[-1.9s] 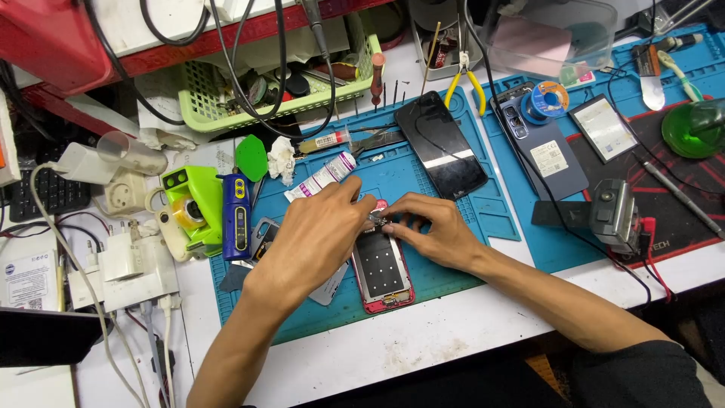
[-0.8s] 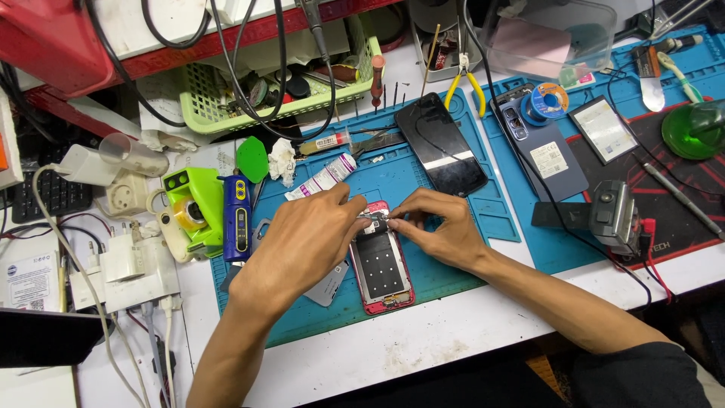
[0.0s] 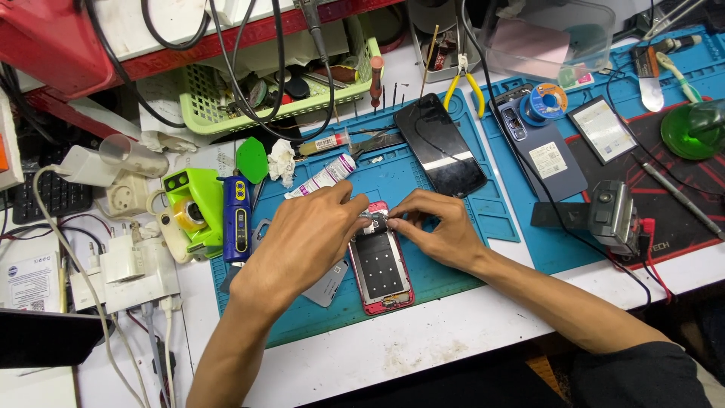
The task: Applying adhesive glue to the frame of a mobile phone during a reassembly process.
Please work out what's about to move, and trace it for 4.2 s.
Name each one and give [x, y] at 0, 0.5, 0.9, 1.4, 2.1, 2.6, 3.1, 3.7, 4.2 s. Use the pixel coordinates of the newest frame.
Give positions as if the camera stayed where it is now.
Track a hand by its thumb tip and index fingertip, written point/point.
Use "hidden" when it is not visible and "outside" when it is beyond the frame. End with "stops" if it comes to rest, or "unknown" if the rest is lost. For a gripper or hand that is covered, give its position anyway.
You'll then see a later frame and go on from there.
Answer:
left hand: [358, 220]/[361, 213] [360, 218]/[363, 212] [354, 217]/[355, 214] [351, 221]/[349, 219] [347, 214]/[346, 216] [336, 215]/[332, 220] [354, 219]/[349, 228] [351, 215]/[349, 219] [351, 216]/[351, 220]
right hand: [390, 218]/[386, 213] [388, 220]/[385, 216] [389, 219]/[382, 212] [387, 223]/[382, 222] [386, 227]/[381, 228] [384, 229]/[380, 225] [382, 235]/[376, 228] [385, 228]/[379, 226] [386, 228]/[381, 223]

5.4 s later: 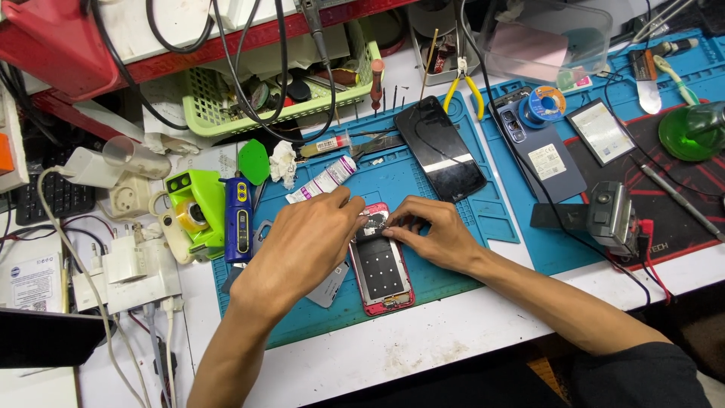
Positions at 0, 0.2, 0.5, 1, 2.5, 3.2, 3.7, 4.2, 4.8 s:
left hand: [354, 214]/[354, 220] [360, 216]/[358, 220] [358, 216]/[359, 218] [362, 220]/[362, 220] [331, 235]/[336, 232] [332, 217]/[330, 218] [342, 220]/[339, 207] [351, 200]/[322, 209] [349, 213]/[325, 214]

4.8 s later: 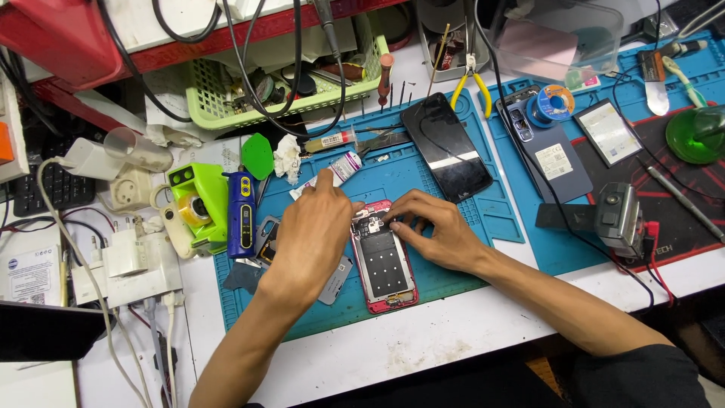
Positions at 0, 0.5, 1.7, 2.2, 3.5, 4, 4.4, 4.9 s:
left hand: [355, 210]/[330, 211] [343, 220]/[340, 205] [353, 211]/[354, 205] [372, 214]/[370, 209] [374, 216]/[372, 204] [373, 217]/[371, 212] [365, 217]/[359, 212] [372, 216]/[367, 211]

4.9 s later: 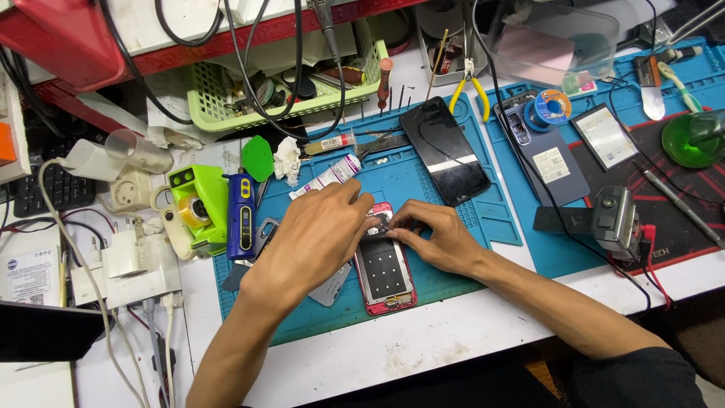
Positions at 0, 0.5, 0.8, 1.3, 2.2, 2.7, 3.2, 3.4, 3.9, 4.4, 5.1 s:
small black and silver phone circuit board: [377, 226] [380, 224] [379, 226] [379, 226] [380, 224] [379, 226] hidden hidden hidden [388, 218] [367, 213]
left hand: [370, 218]/[366, 213] [377, 219]/[375, 209] [368, 224]/[378, 211] [366, 224]/[378, 214] [365, 214]/[369, 205] [376, 207]/[356, 203] [375, 197]/[366, 192] [376, 200]/[380, 193] [365, 196]/[361, 193] [383, 210]/[381, 205] [355, 216]/[352, 211]
right hand: [388, 227]/[387, 227] [388, 229]/[387, 229] [387, 229]/[385, 227] [390, 226]/[383, 227] [394, 224]/[387, 204] [409, 208]/[391, 202] [413, 206]/[397, 200] [415, 203]/[399, 199] [413, 207]/[399, 205] [396, 221]/[387, 210] [392, 210]/[380, 201]

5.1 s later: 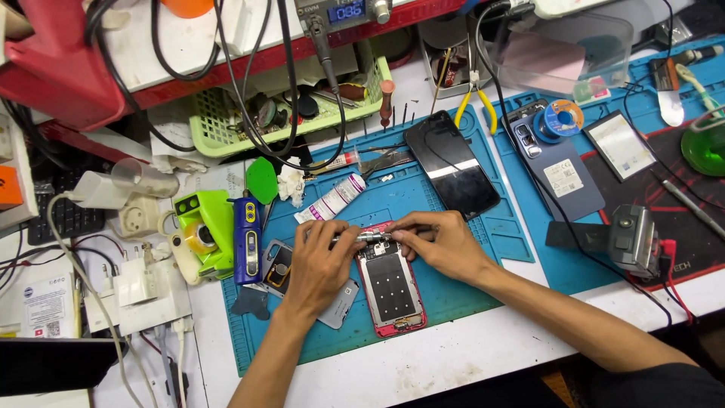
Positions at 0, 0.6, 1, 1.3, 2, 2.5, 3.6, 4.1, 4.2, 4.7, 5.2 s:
left hand: [362, 241]/[358, 236] [355, 241]/[353, 235] [360, 242]/[356, 238] [357, 239]/[354, 241] [364, 241]/[360, 241] [357, 235]/[355, 238] [355, 232]/[359, 221] [360, 222]/[342, 225] [355, 240]/[359, 225] [368, 233]/[357, 221] [358, 232]/[350, 225]
right hand: [399, 235]/[387, 227] [392, 234]/[380, 227] [396, 235]/[385, 229] [399, 231]/[389, 227] [401, 229]/[395, 226] [390, 247]/[383, 226] [392, 237]/[387, 225] stops

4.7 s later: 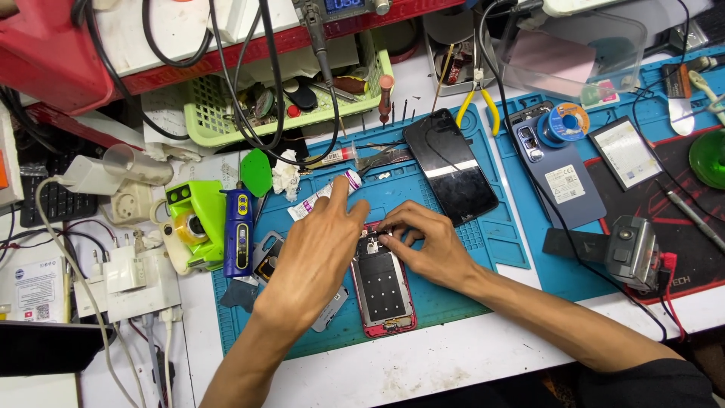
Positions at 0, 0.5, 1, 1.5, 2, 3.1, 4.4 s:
left hand: [358, 231]/[348, 219] [349, 229]/[341, 222] [329, 224]/[332, 210] [358, 229]/[357, 224] [356, 230]/[361, 224] [359, 227]/[363, 221] [360, 223]/[367, 217]
right hand: [384, 236]/[378, 227] [383, 236]/[377, 227] [383, 234]/[379, 228] [388, 229]/[383, 231] [390, 227]/[382, 230] [394, 222]/[385, 226] [397, 219]/[386, 228]

